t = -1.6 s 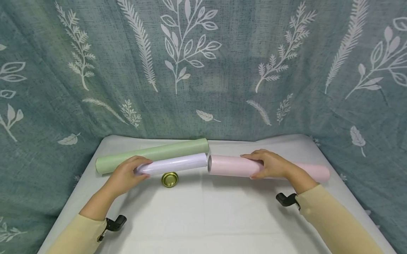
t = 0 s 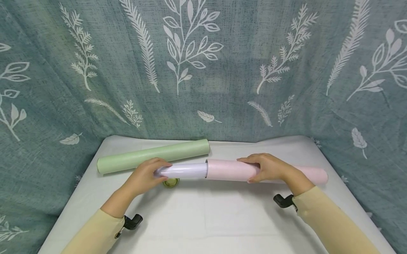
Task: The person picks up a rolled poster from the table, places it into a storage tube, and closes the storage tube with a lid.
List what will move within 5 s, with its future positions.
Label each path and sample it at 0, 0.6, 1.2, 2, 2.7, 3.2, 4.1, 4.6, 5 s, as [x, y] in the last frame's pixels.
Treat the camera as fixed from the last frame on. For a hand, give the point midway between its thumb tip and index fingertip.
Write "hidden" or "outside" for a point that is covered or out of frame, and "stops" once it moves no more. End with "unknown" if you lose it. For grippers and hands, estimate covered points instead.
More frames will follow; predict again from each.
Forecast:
pink storage tube: [267, 172] [266, 172] [263, 172] [260, 172] stops
left hand: [176, 171] [182, 170] [189, 170] [196, 171] [188, 166] [174, 165] [175, 166] [182, 167] [188, 169]

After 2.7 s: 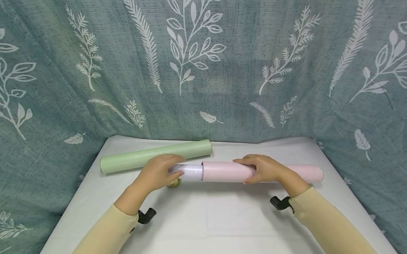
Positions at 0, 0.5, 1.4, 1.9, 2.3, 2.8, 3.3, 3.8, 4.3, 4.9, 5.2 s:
left hand: [190, 166] [177, 165] [177, 166] [184, 168] [190, 169] [193, 169] [196, 168] [200, 169] [204, 171] stops

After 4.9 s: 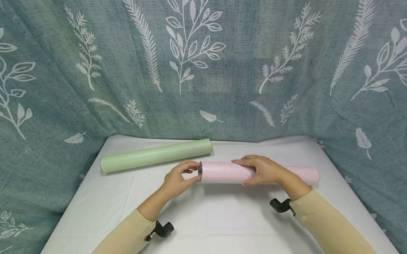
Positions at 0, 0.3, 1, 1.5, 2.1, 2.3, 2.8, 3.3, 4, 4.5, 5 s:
round gold lid: [167, 176] [167, 176] [167, 176] [167, 176] [167, 176] [173, 178] [174, 178] [173, 180] [175, 176] [181, 174] [186, 173]
left hand: [206, 170] [204, 169] [189, 169] [183, 170] [183, 172] [184, 173] [183, 176] [183, 177] [186, 173] [190, 171] [195, 170]

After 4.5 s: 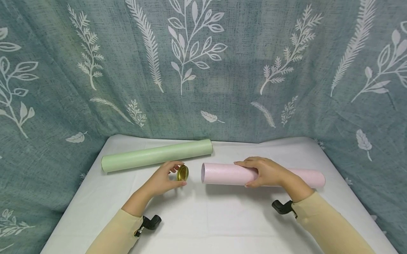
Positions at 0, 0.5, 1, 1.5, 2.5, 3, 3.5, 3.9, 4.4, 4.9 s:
round gold lid: [182, 174] [188, 172] [194, 172] [198, 173] stops
left hand: [191, 171] [196, 171] [201, 170] [204, 170] [206, 171] stops

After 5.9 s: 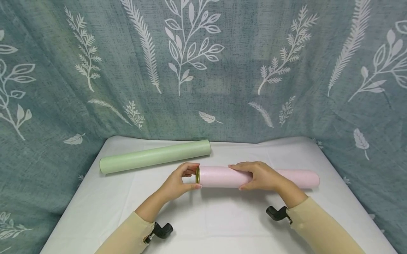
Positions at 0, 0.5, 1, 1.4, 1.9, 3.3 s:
pink storage tube: [258, 178] [259, 176] [260, 173] [265, 168] [272, 162] [272, 153]
round gold lid: [198, 176] [197, 176] [201, 174] [207, 170] [215, 160] [218, 150]
left hand: [206, 173] [204, 174] [199, 174] [190, 174] [179, 172] [159, 170]
right hand: [238, 176] [238, 175] [241, 173] [245, 168] [251, 161] [252, 151]

